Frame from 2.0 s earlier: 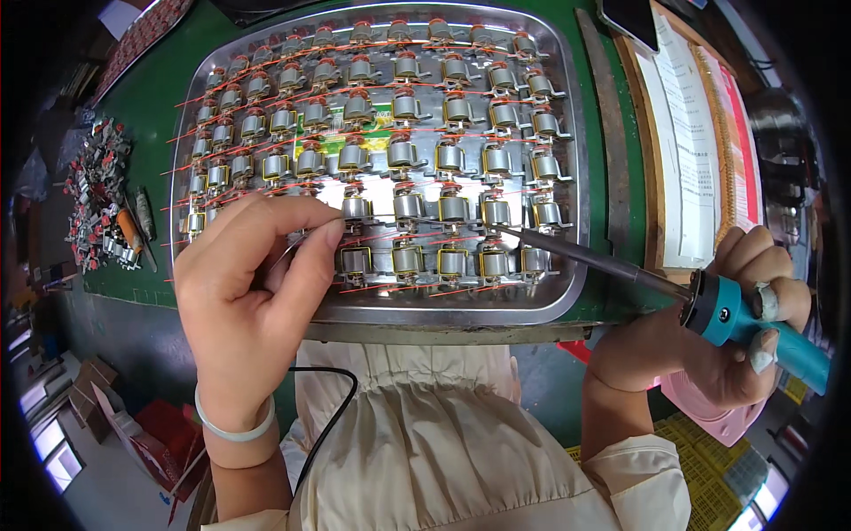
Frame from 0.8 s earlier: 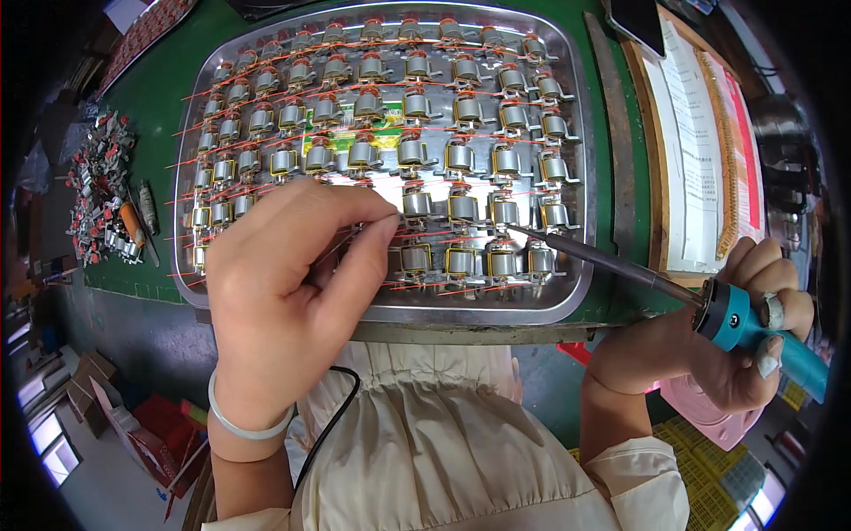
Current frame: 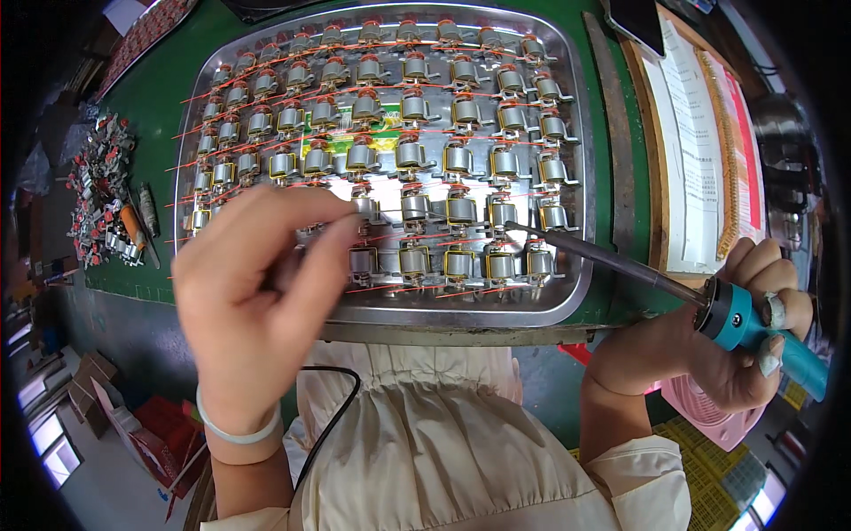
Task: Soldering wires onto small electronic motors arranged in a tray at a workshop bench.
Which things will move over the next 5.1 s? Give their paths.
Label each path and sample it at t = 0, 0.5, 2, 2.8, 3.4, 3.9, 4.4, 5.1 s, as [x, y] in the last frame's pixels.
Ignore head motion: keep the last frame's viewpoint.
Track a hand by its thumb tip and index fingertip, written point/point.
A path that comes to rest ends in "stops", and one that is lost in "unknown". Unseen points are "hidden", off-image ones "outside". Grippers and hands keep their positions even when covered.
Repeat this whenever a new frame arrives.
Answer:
teal-handled soldering iron: [705, 304] [652, 303] [588, 306] [590, 309] [617, 291] [614, 290] [523, 294] [546, 298]
thin silver solder wire: [364, 212] [314, 221] [263, 230] [224, 234] [264, 229] [273, 229] [231, 235] [207, 235]
left hand: [335, 231]/[331, 220] [291, 238]/[287, 229] [247, 248]/[241, 243] [211, 250]/[206, 247] [250, 247]/[244, 239] [256, 246]/[252, 238] [216, 253]/[211, 245] [196, 253]/[192, 250]
right hand: [761, 354]/[763, 319] [733, 375]/[739, 320] [679, 395]/[689, 321] [692, 406]/[699, 327] [720, 361]/[720, 299] [719, 350]/[717, 293] [634, 386]/[645, 299] [652, 409]/[661, 299]

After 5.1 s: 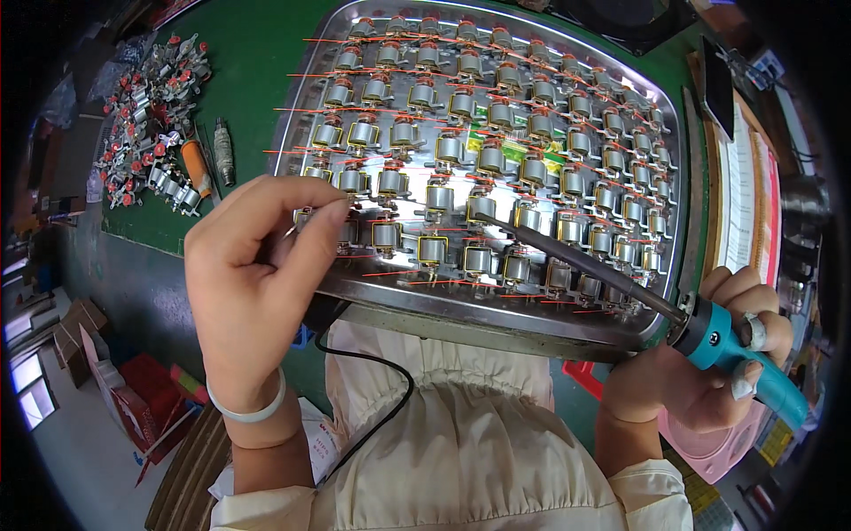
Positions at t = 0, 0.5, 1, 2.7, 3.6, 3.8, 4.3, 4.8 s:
teal-handled soldering iron: [685, 320] [639, 297] [641, 295] [599, 274] [620, 265] [617, 263] [622, 268] [624, 264]
thin silver solder wire: [355, 198] [350, 202] [350, 200] [311, 194] [312, 193] [312, 194] [282, 193] [283, 195]
left hand: [333, 215]/[327, 210] [330, 218]/[325, 208] [330, 219]/[323, 209] [293, 214]/[287, 205] [294, 209]/[289, 203] [294, 209]/[289, 203] [266, 211]/[262, 205] unknown
right hand: [738, 384]/[744, 327] [713, 363]/[717, 306] [714, 355]/[719, 301] [681, 331]/[694, 275] [717, 306]/[706, 255] [715, 300]/[704, 250] [712, 308]/[705, 256] [718, 307]/[707, 256]

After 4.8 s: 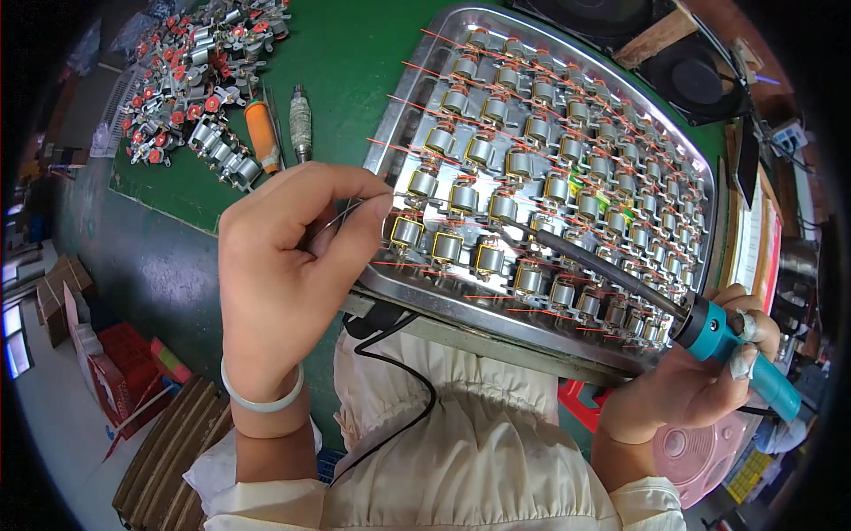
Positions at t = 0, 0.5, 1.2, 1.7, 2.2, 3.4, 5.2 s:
teal-handled soldering iron: [687, 317] [664, 312] [667, 317] [628, 295] [619, 295] [617, 292] [627, 293]
thin silver solder wire: [392, 193] [388, 194] [347, 191] [344, 186] hidden [340, 189] [334, 184]
right hand: [748, 356]/[740, 319] [727, 358]/[725, 309] [733, 367]/[728, 321] [700, 345]/[706, 299] [694, 344]/[700, 299] [690, 343]/[698, 294] [701, 341]/[703, 296]

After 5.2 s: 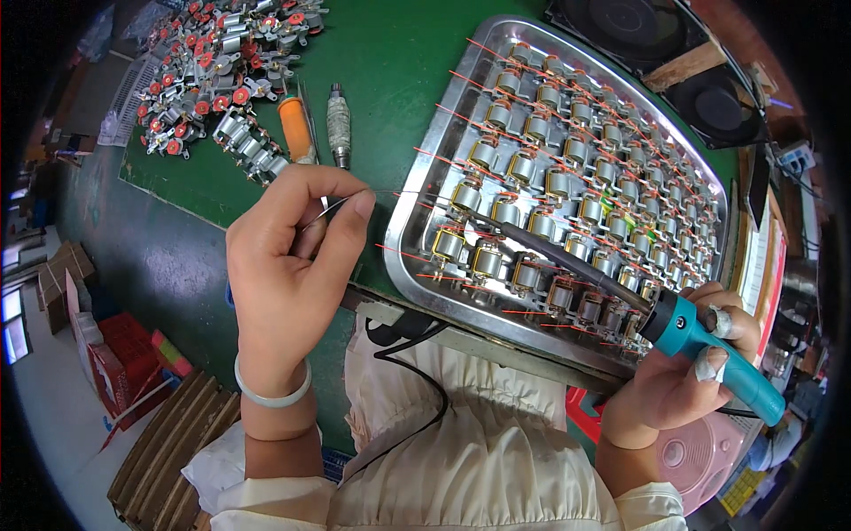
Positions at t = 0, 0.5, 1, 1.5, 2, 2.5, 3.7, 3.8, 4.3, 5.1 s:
teal-handled soldering iron: [652, 312] [645, 314] [663, 323] [653, 314] [646, 315] [655, 318] [661, 320] [659, 323] [651, 318] [730, 359]
thin silver solder wire: [376, 191] [375, 194] [380, 194] [385, 195] [378, 197] hidden [388, 201] [387, 202] [384, 198] [243, 280]
right hand: [716, 358]/[717, 317] [707, 359]/[712, 318] [726, 380]/[726, 328] [713, 359]/[715, 319] [706, 363]/[712, 321] [715, 365]/[718, 322] [717, 371]/[716, 324] [719, 373]/[719, 328] [710, 370]/[713, 327] [753, 405]/[760, 369]

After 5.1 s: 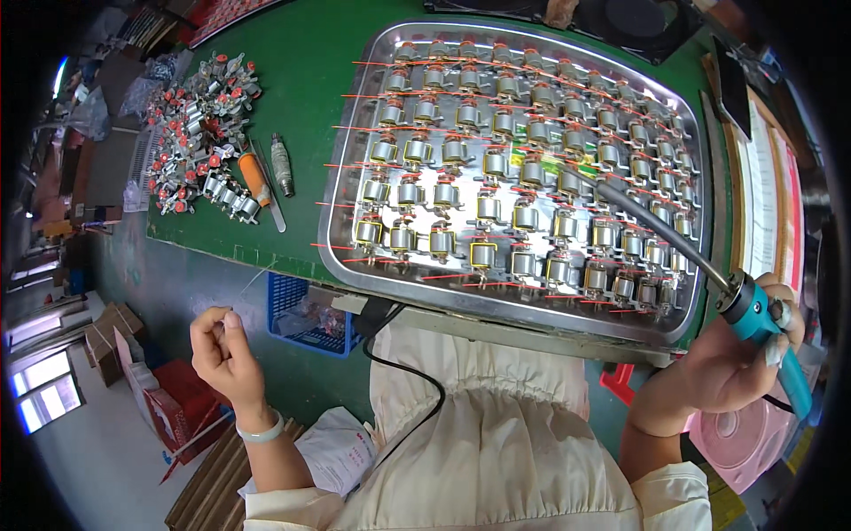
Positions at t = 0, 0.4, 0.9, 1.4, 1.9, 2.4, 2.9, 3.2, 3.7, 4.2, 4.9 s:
teal-handled soldering iron: [731, 292] [735, 296] [727, 283] [743, 277] [782, 310] [774, 317] [772, 312] [772, 310] [772, 310] [770, 312] [763, 306]
thin silver solder wire: [239, 295] [269, 272] [291, 246] [243, 234] [611, 197] [641, 175] [648, 185] [650, 186] [650, 187] [652, 189] [604, 178]
left hand: [234, 312]/[232, 311] [262, 289]/[258, 290] [289, 261]/[280, 260] [224, 280]/[225, 276] [588, 203]/[588, 199] [623, 173]/[621, 166] [634, 185]/[631, 179] [637, 185]/[632, 180] [637, 186]/[634, 180] [636, 188]/[634, 182] [585, 180]/[582, 174]
right hand: [776, 348]/[777, 297] [772, 346]/[776, 308] [771, 326]/[773, 294] [782, 326]/[786, 291] [813, 342]/[809, 318] [804, 343]/[807, 321] [803, 336]/[804, 314] [803, 334]/[803, 313] [802, 334]/[803, 312] [803, 336]/[799, 316] [798, 333]/[800, 307]

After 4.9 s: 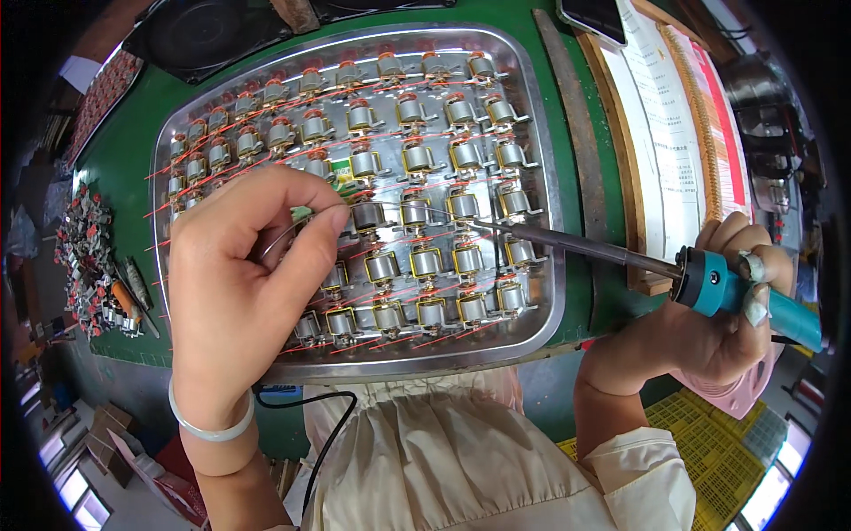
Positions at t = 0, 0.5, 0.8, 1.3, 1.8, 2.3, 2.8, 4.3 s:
teal-handled soldering iron: [681, 275] [684, 276] [687, 276] [643, 273] [637, 273] [639, 279] [650, 277] [609, 283]
thin silver solder wire: [352, 204] [360, 208] [330, 208] [306, 222] [313, 227] [260, 239] [322, 232] [272, 238]
left hand: [324, 223]/[318, 217] [336, 227]/[326, 223] [308, 227]/[301, 222] [284, 240]/[276, 238] [293, 245]/[282, 240] [248, 254]/[241, 252] [302, 246]/[296, 243] [254, 255]/[247, 253]

